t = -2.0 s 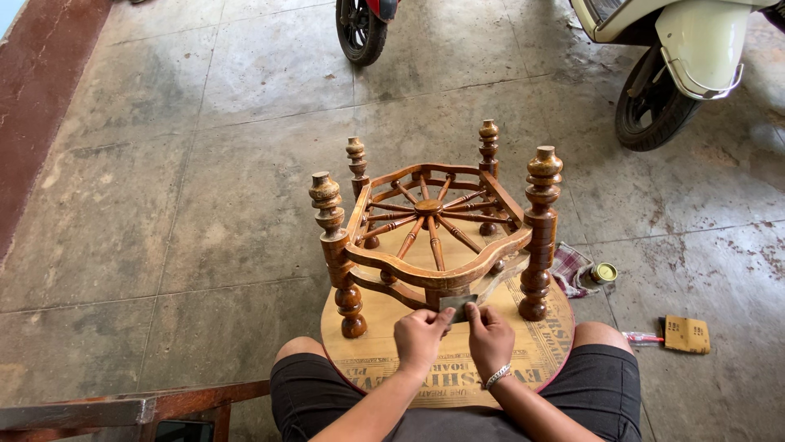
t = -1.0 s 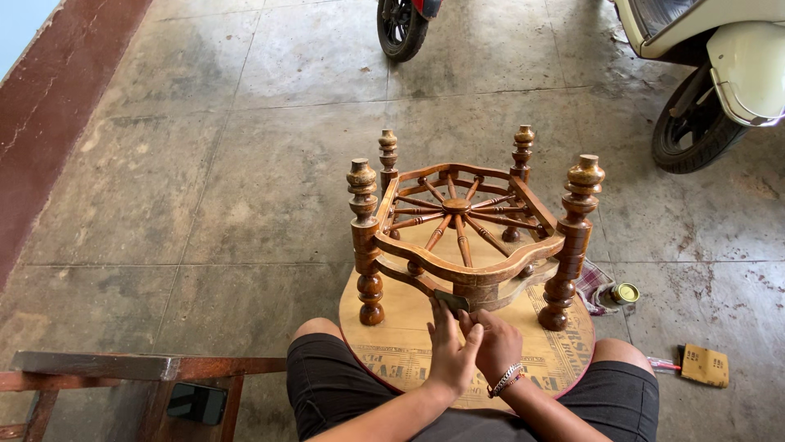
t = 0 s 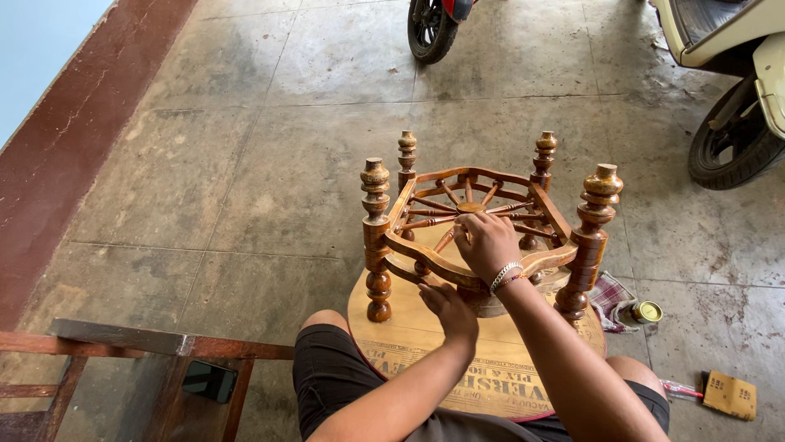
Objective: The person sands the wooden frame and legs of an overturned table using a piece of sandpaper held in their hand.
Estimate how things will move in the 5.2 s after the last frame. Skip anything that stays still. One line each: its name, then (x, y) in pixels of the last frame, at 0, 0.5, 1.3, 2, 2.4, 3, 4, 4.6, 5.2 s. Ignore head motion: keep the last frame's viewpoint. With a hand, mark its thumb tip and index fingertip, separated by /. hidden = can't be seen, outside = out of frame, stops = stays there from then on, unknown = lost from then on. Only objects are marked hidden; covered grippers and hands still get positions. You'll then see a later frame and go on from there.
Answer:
folded piece of sandpaper: (432, 284) (429, 279) (425, 271) hidden hidden (472, 314) (418, 316) (433, 285) (443, 286)
left hand: (442, 282)/(420, 283) (386, 251)/(378, 262) (426, 265)/(418, 280) (373, 260)/(399, 264) (412, 272)/(430, 273) (488, 312)/(487, 310) (433, 326)/(426, 308) (425, 285)/(426, 274) (436, 291)/(438, 284)
right hand: (457, 226)/(460, 225) (462, 226)/(468, 231) (467, 225)/(471, 229) (468, 233)/(474, 242) (470, 227)/(474, 232) stops

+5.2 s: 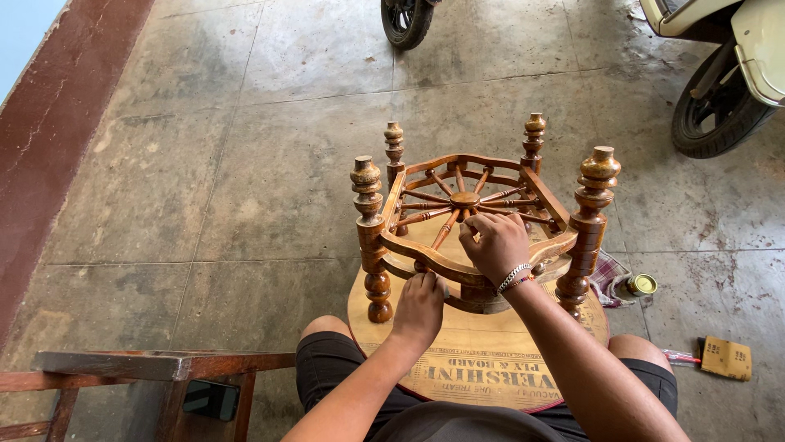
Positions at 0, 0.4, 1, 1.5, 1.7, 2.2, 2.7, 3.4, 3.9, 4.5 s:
folded piece of sandpaper: (442, 287) (450, 293) hidden hidden hidden hidden hidden (455, 292) stops
left hand: (435, 293)/(437, 286) (437, 295)/(452, 286) (450, 300)/(454, 297) (450, 299)/(459, 294) (449, 300)/(459, 291) (442, 301)/(451, 295) (446, 302)/(457, 298) (441, 297)/(447, 292) (443, 297)/(443, 293) (443, 298)/(444, 301)

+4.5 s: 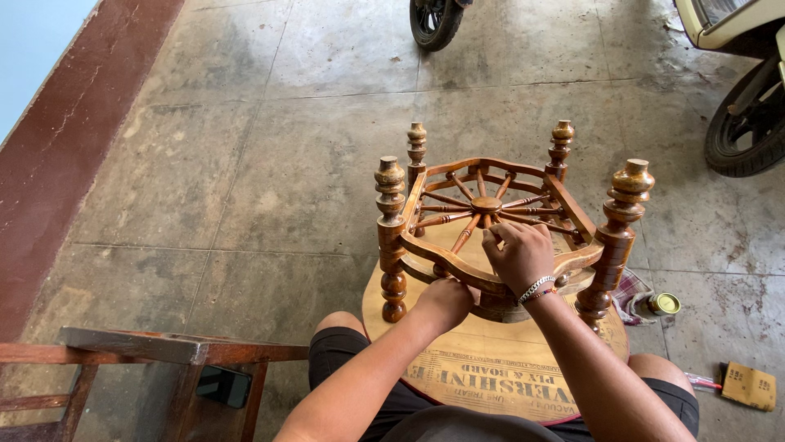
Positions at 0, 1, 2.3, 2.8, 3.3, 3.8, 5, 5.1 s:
folded piece of sandpaper: (473, 295) (455, 302) (459, 293) stops
left hand: (458, 301)/(459, 305) (438, 312)/(460, 285) (445, 306)/(456, 287) (449, 299)/(458, 295) (450, 295)/(454, 291) (445, 297)/(454, 291) stops
right hand: (487, 231)/(494, 239) (487, 231)/(492, 237) (485, 252)/(510, 277) stops

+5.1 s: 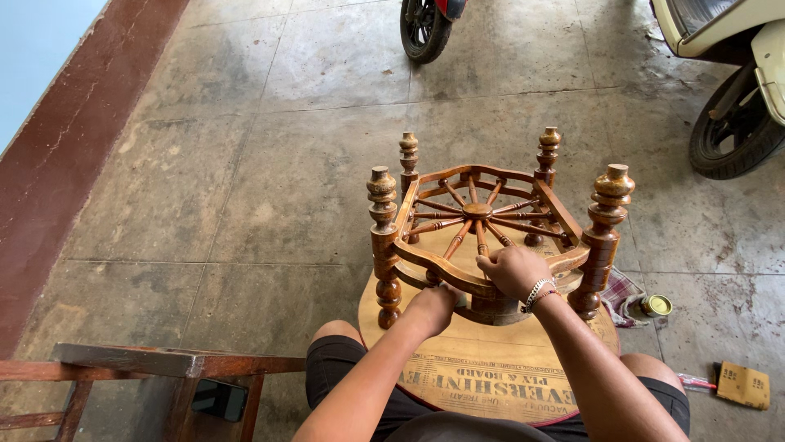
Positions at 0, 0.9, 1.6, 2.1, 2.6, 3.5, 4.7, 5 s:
folded piece of sandpaper: (456, 295) (441, 329) hidden hidden hidden hidden (479, 330) (485, 353)
left hand: (440, 307)/(451, 301) (433, 332)/(446, 305) (393, 267)/(416, 265) (388, 266)/(414, 265) (391, 269)/(415, 265) (424, 285)/(452, 282) (469, 308)/(490, 313) (486, 329)/(493, 346)
right hand: (479, 258)/(498, 277) (480, 259)/(500, 280) (479, 256)/(498, 277) (477, 257)/(497, 279) (478, 259)/(497, 279) (476, 256)/(493, 279) (483, 250)/(497, 272) (557, 306)/(545, 316)

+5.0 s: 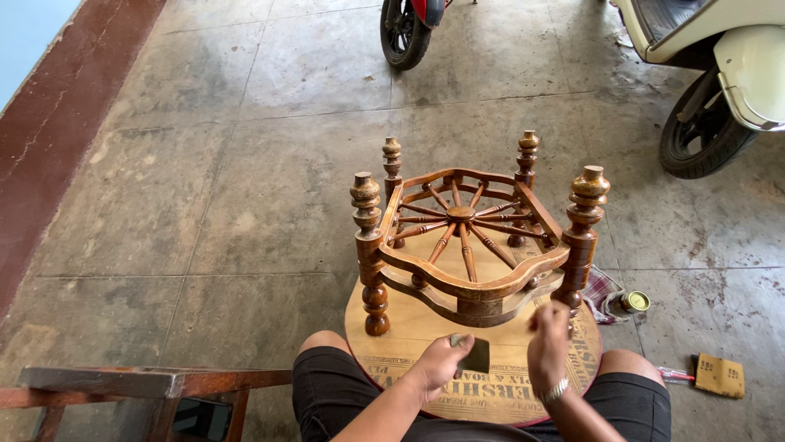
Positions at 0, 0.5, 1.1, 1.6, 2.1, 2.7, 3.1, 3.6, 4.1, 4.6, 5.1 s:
round wooden table with turned legs: (466, 258) (466, 258) (466, 260) (469, 258) (473, 258) (459, 258) (460, 261) (458, 273) (456, 288) (433, 292) (430, 301)
folded piece of sandpaper: (475, 355) (475, 356) (474, 332) (516, 310) (527, 307) (571, 273) (572, 276) (577, 286) (540, 314) (469, 353) (459, 358)
left hand: (475, 331)/(482, 348) (475, 305)/(461, 309) (478, 283)/(451, 290) (478, 280)/(449, 286) (476, 282)/(449, 282) (469, 331)/(460, 271) (450, 302)/(458, 274) (416, 266)/(421, 224) (363, 250)/(376, 215) (308, 256)/(324, 219) (313, 269)/(315, 227)
right hand: (542, 306)/(532, 316) (472, 349)/(472, 356) (485, 325)/(482, 328) (513, 307)/(507, 307) (537, 308)/(531, 308) (569, 265)/(557, 264) (563, 276)/(546, 276) (567, 283)/(549, 289) (538, 314)/(518, 313) (457, 349)/(442, 348) (454, 349)/(432, 345)

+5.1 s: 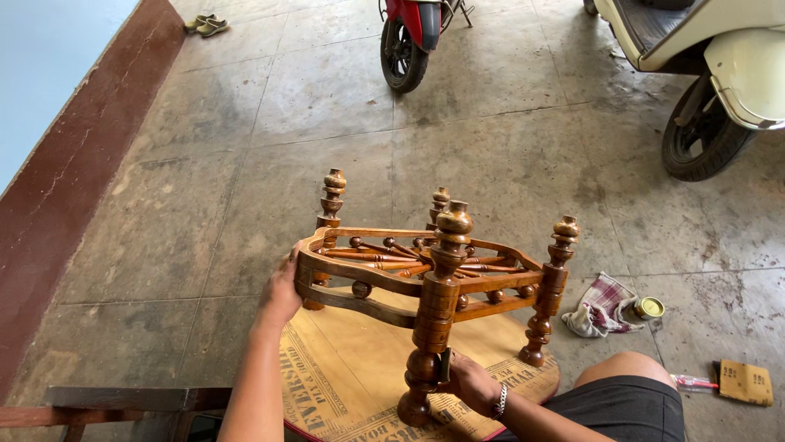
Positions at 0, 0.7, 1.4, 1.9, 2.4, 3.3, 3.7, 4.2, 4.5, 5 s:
round wooden table with turned legs: (417, 309) (429, 302) (426, 294) (435, 285) (437, 295) (436, 284) stops
folded piece of sandpaper: (444, 366) (459, 373) (492, 205) (499, 192) (503, 199) (488, 195) (484, 206) (488, 217) (489, 216) (523, 235)
left hand: (300, 284)/(298, 242) (316, 286)/(312, 231) (310, 288)/(320, 239) (330, 287)/(332, 241) (329, 293)/(331, 255) (336, 285)/(332, 255) (335, 288)/(329, 262) (334, 297)/(330, 271) (353, 318)/(337, 263) (475, 328)/(437, 303)
right hand: (439, 357)/(417, 354) (466, 351)/(452, 360) (482, 201)/(463, 212) (501, 184)/(480, 195) (505, 194)/(477, 210) (492, 185)/(471, 201) (487, 192)/(465, 213) (493, 203)/(474, 215) (495, 202)/(474, 216) (545, 234)/(526, 228)

